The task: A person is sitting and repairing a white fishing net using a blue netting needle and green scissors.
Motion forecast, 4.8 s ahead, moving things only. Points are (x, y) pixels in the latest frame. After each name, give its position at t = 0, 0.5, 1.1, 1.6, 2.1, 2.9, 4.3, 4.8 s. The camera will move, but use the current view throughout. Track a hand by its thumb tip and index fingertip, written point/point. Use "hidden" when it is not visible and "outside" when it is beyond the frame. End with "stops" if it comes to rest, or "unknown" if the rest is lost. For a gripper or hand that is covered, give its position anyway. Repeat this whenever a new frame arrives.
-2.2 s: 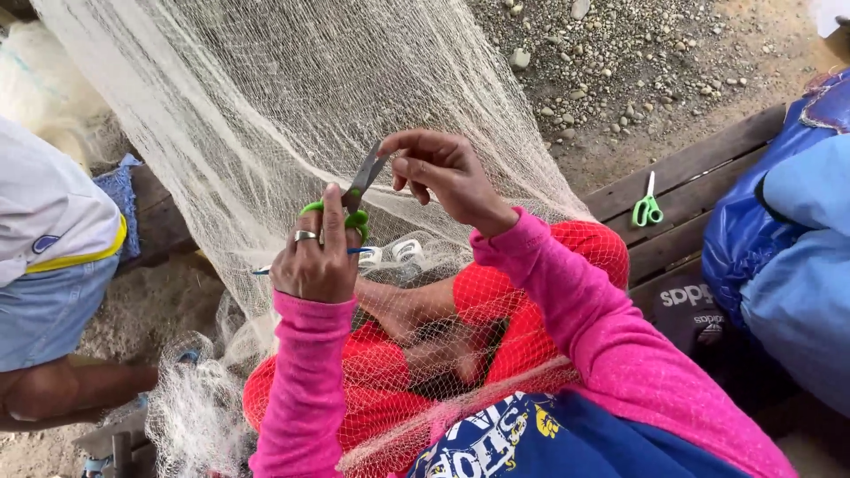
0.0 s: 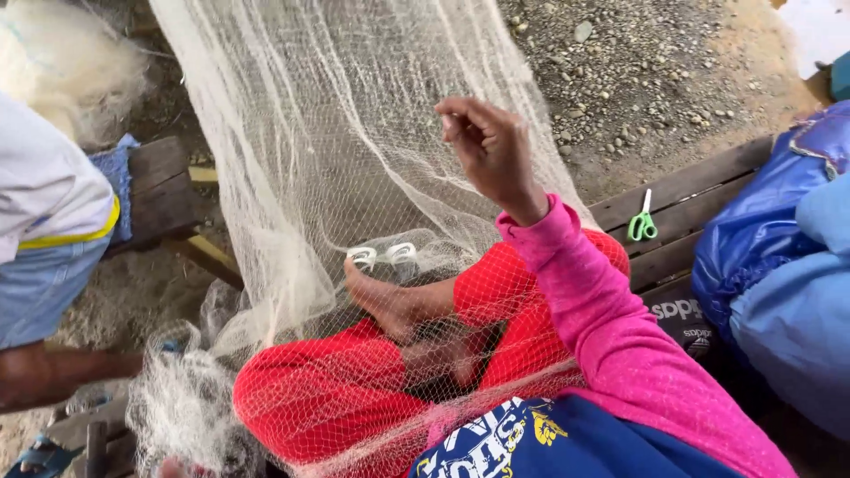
white fishing net: (365, 173) (383, 92) (383, 74) (391, 78) (384, 105) (374, 114) (370, 126) (373, 117)
blue netting needle: hidden (375, 161) (382, 148) (427, 132) (549, 177) (601, 223) (662, 401) (401, 164)
left hand: (231, 454)/(232, 447) (406, 134)/(401, 115) (405, 125)/(409, 120) (463, 116)/(464, 108) (604, 199)/(606, 191) (654, 241)/(652, 239) outside/(748, 454) (409, 160)/(416, 140)

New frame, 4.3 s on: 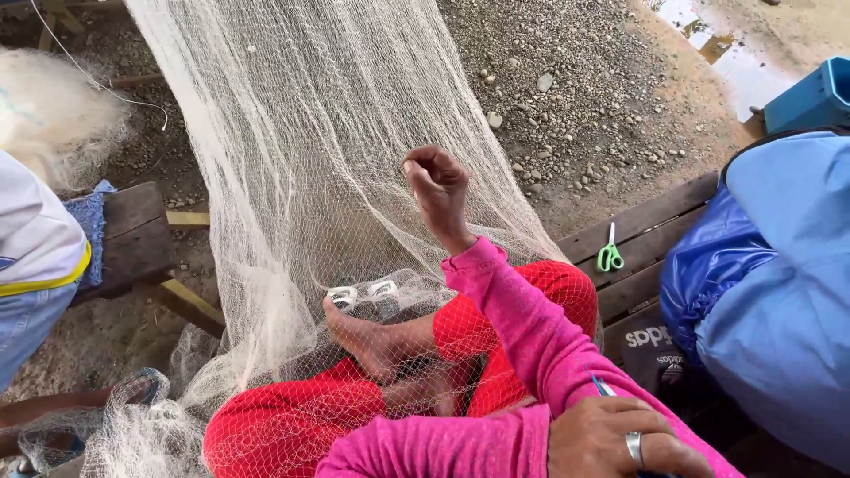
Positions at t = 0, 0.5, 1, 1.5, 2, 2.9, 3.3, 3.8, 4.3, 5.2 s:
white fishing net: (345, 173) (347, 165) (343, 159) (341, 168) (340, 172) (337, 174) (334, 176) (319, 164) (312, 165) (295, 150)
blue netting needle: (624, 422) (373, 206) (404, 179) (561, 288) (595, 324) (640, 418) (646, 428) (368, 203) (384, 187) (345, 178)
left hand: outside/(706, 469) (380, 203)/(386, 185) (407, 182)/(420, 164) (599, 315)/(601, 303) (627, 341)/(640, 337) (692, 467)/(700, 467) outside/(707, 465) (370, 206)/(377, 184) (391, 190)/(406, 167) (362, 189)/(367, 171)
right hand: (408, 166)/(408, 169) (424, 168)/(418, 169) (420, 176)/(418, 173) (418, 168)/(409, 162) (421, 155)/(413, 162) (420, 167)/(422, 177) (418, 163)/(418, 173) (417, 163)/(415, 171) (411, 179)/(409, 182) (401, 167)/(398, 175)

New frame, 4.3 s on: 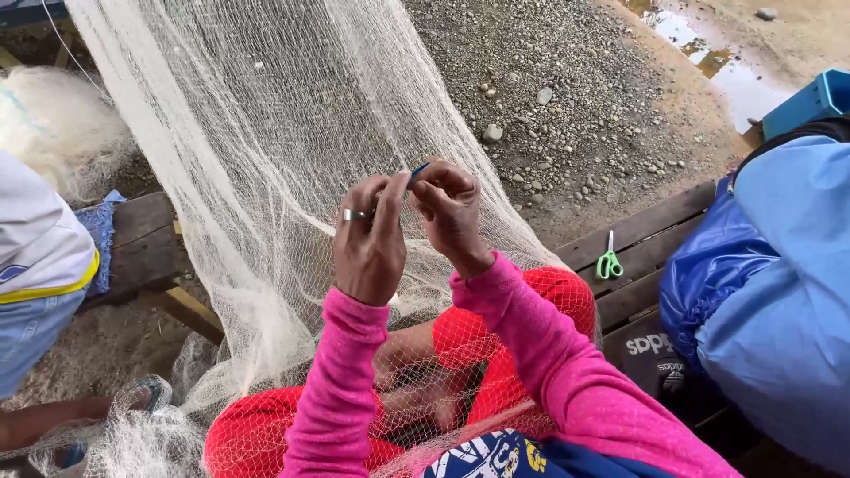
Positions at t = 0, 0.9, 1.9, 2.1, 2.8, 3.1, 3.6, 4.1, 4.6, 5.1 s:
white fishing net: (319, 173) (303, 158) (316, 173) (314, 178) (300, 187) (305, 186) (318, 175) (312, 171) (317, 176) (311, 181)
blue netting needle: (388, 194) (351, 184) (308, 390) (361, 369) (370, 348) (350, 290) (366, 220) (374, 188) (282, 200) (303, 235)
left hand: (394, 197)/(409, 175) (367, 195)/(372, 178) (314, 392)/(328, 371) (378, 376)/(375, 345) (386, 355)/(377, 325) (365, 286)/(357, 271) (370, 229)/(380, 205) (394, 187)/(399, 180) (312, 204)/(321, 198) (330, 230)/(350, 224)
right hand: (413, 186)/(411, 189) (404, 175)/(401, 183) (400, 191)/(401, 193) (387, 209)/(389, 211) (391, 213)/(395, 215) (409, 213)/(409, 218) (407, 201)/(407, 205) (384, 202)/(385, 206) (385, 190)/(393, 195) (377, 191)/(382, 193)

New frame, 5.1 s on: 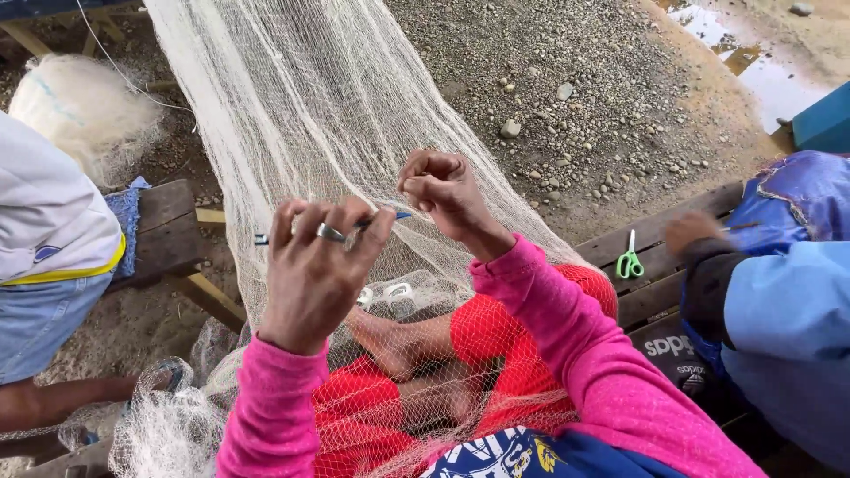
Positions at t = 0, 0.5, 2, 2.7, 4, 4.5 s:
white fishing net: (339, 173) (343, 176) (334, 186) (337, 194) (305, 195) (297, 187)
blue netting needle: (332, 227) (353, 234) (434, 436) (442, 363) (354, 241) (370, 222)
left hand: (358, 222)/(378, 217) (382, 232)/(396, 232) (474, 447)/(502, 445) (451, 371)/(458, 339) (380, 226)/(380, 216) (395, 213)/(395, 207)
right hand: (404, 184)/(408, 186) (409, 184)/(407, 187) (412, 196)/(412, 197) (405, 217)/(409, 223) (413, 204)/(407, 204) (410, 207)/(404, 207)

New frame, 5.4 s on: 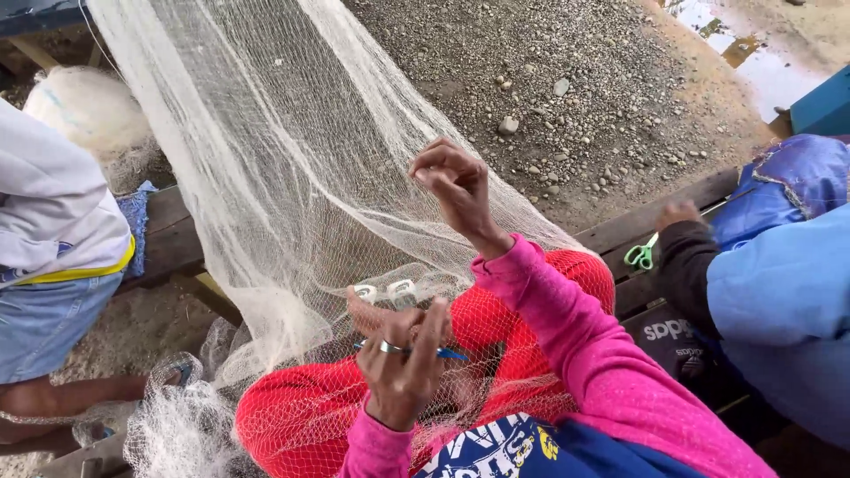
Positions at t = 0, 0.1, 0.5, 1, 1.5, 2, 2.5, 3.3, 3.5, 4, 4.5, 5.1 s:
white fishing net: (312, 175) (311, 176) (314, 181) (313, 183) (316, 185) (336, 162) (340, 152) (349, 158) (349, 157) (357, 158) (355, 168) (345, 181)
blue netting needle: (412, 351) (421, 356) (455, 350) (471, 341) (401, 267) (345, 208) (347, 205) (372, 202) (398, 180) (364, 194) (390, 270) (383, 357)
left hand: (440, 313)/(438, 304) (454, 317)/(452, 313) (477, 315)/(487, 310) (490, 312)/(505, 303) (472, 249)/(475, 223) (355, 205)/(363, 179) (352, 203)/(369, 174) (380, 206)/(396, 175) (402, 194)/(416, 162) (374, 198)/(389, 187) (425, 283)/(436, 278) (387, 360)/(391, 336)
right hand: (421, 170)/(417, 177) (424, 171)/(420, 181) (412, 193)/(415, 179) (418, 175)/(416, 181) (419, 173)/(401, 180) (412, 182)/(398, 181) (420, 184)/(403, 183) (439, 182)/(417, 184) (414, 197)/(400, 195) (416, 180)/(397, 186) (410, 195)/(393, 201) (409, 186)/(398, 184)

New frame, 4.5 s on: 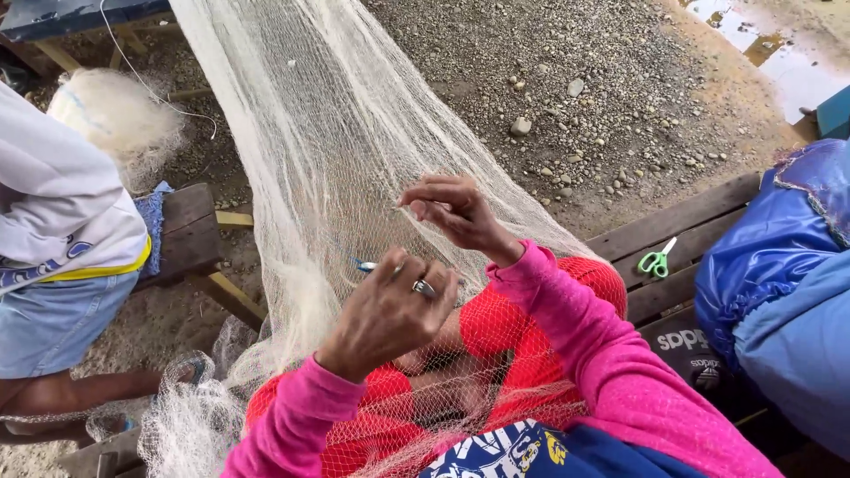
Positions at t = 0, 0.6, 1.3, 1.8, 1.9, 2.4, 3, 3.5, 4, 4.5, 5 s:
white fishing net: (365, 173) (355, 185) (344, 206) (334, 204) (331, 204) (323, 208) (316, 200) (307, 189) (293, 188) (300, 147) (279, 130)
blue netting needle: (398, 275) (391, 361) (441, 363) (431, 357) (432, 357) (426, 360) (435, 362) (438, 372) (445, 363) (370, 312) (262, 307)
left hand: (434, 288)/(445, 284) (394, 364)/(399, 340) (434, 368)/(454, 330) (426, 365)/(439, 328) (428, 365)/(442, 327) (437, 362)/(434, 330) (452, 361)/(449, 334) (477, 365)/(470, 347) (468, 365)/(465, 341) (388, 318)/(392, 302) (275, 307)/(277, 296)
right hand: (420, 200)/(402, 206) (419, 191)/(408, 188) (408, 212)/(403, 215) (405, 210)/(405, 212) (406, 210)/(404, 210) (421, 210)/(419, 205) (419, 204)/(424, 200) (406, 194)/(408, 200) (361, 166)/(383, 109) (473, 93)/(473, 97) (440, 138)/(424, 130)

